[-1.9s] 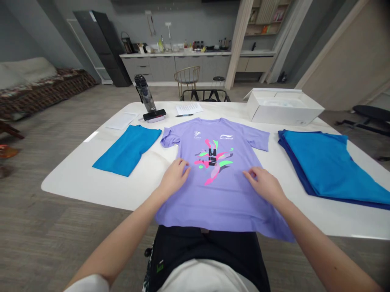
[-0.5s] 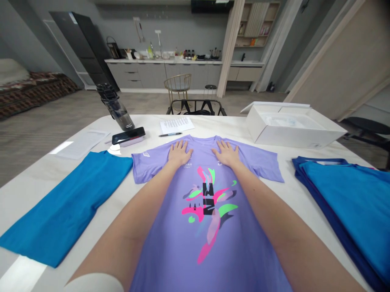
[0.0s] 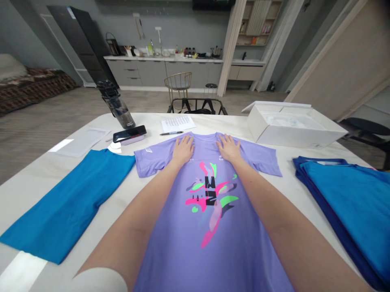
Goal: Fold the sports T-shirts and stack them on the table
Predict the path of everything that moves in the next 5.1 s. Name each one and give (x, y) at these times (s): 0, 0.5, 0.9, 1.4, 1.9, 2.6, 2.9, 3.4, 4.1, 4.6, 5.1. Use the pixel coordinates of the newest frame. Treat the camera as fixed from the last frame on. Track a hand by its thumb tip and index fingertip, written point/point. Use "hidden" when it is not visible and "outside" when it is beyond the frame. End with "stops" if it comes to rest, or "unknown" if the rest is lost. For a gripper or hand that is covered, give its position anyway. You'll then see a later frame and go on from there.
purple sports T-shirt: (210, 195) (211, 200) (214, 208) (211, 207) (210, 200) (210, 197) (209, 198) stops
left hand: (193, 146)/(193, 139) (209, 181)/(208, 167) (210, 195)/(206, 179) (193, 161)/(187, 152) (186, 147)/(180, 140) (167, 151)/(161, 144) (183, 150)/(179, 141) (215, 180)/(212, 167) (227, 139)/(227, 136) (226, 137)/(227, 137) unknown
right hand: (217, 142)/(220, 136) (218, 175)/(221, 162) (221, 194)/(224, 178) (216, 158)/(221, 150) (222, 148)/(225, 142) (248, 149)/(251, 147) (241, 153)/(248, 146) (231, 176)/(234, 163) (274, 152)/(271, 152) (275, 144)/(276, 149) (209, 125)/(206, 127)

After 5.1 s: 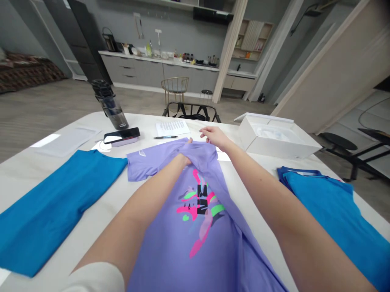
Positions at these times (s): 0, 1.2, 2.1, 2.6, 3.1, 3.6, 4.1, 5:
purple sports T-shirt: (201, 206) (200, 205) (196, 207) (200, 212) (199, 218) (200, 249) (186, 243) (186, 233)
right hand: (203, 133)/(200, 134) (198, 168)/(202, 168) (204, 193)/(200, 187) (243, 231)/(242, 217) (278, 290)/(273, 276) outside outside outside

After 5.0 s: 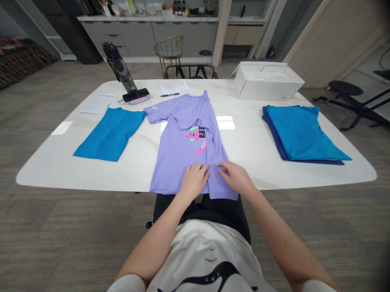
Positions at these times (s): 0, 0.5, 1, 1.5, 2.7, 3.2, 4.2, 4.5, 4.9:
left hand: (209, 173)/(209, 165) (205, 131)/(207, 128) (185, 123)/(188, 124) (192, 125)/(196, 124) (177, 103)/(176, 104) (182, 102)/(182, 102) (199, 138)/(203, 139) (180, 121)/(186, 121) (161, 105)/(160, 104)
right hand: (219, 169)/(217, 166) (218, 134)/(220, 136) (219, 135)/(222, 139) (217, 128)/(219, 130) (207, 100)/(208, 103) (218, 102)/(219, 104) (207, 118)/(208, 113) (192, 113)/(190, 111) (184, 108)/(184, 107)

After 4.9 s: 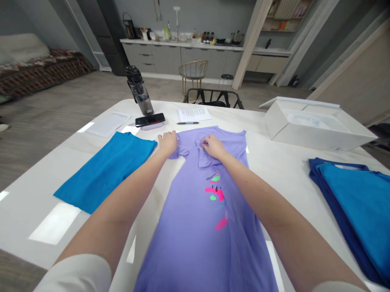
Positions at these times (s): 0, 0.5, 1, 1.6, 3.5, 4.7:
purple sports T-shirt: (212, 195) (212, 196) (211, 194) (213, 193) (222, 191) (224, 199)
left hand: (175, 138)/(175, 135) (167, 135)/(168, 135) (200, 117)/(199, 119) (214, 137)/(217, 134) (228, 156)/(226, 146) (205, 182)/(201, 175)
right hand: (203, 144)/(203, 142) (198, 130)/(195, 127) (208, 123)/(207, 123) (229, 145)/(233, 147) (239, 152)/(243, 152) (218, 175)/(211, 168)

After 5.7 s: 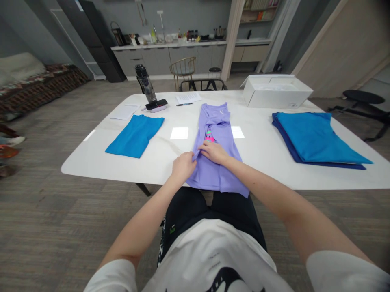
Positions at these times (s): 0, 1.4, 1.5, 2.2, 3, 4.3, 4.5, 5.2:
left hand: (194, 160)/(193, 157) (215, 179)/(213, 173) (210, 172)/(207, 168) (207, 167)/(206, 168) (206, 153)/(210, 152) (200, 157)/(211, 155) (202, 151)/(211, 147) (206, 113)/(201, 111)
right hand: (202, 151)/(198, 149) (227, 165)/(223, 163) (222, 160)/(221, 155) (214, 131)/(213, 129) (218, 126)/(215, 123) (221, 140)/(218, 134) (226, 142)/(224, 136) (222, 116)/(226, 115)

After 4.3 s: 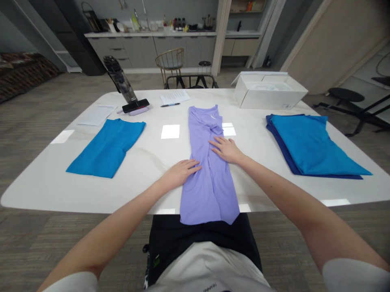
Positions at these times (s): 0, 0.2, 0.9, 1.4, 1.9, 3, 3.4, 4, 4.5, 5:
purple sports T-shirt: (208, 157) (207, 158) (207, 156) (204, 147) (205, 145) (207, 145) (204, 137) (203, 128) (201, 124) (200, 122)
left hand: (188, 172)/(201, 169) (190, 165)/(200, 159) (194, 116)/(189, 113) (186, 104)/(185, 101) (202, 128)/(203, 120) (189, 188)/(195, 189) (194, 158)/(199, 159) (196, 126)/(193, 125) (191, 110)/(188, 108) (186, 105)/(186, 98)
right hand: (212, 149)/(209, 142) (218, 152)/(215, 144) (213, 119)/(217, 118) (208, 106)/(209, 105) (203, 123)/(202, 120) (238, 189)/(231, 191) (229, 157)/(227, 160) (211, 126)/(216, 127) (210, 110)/(212, 109) (210, 104)/(211, 103)

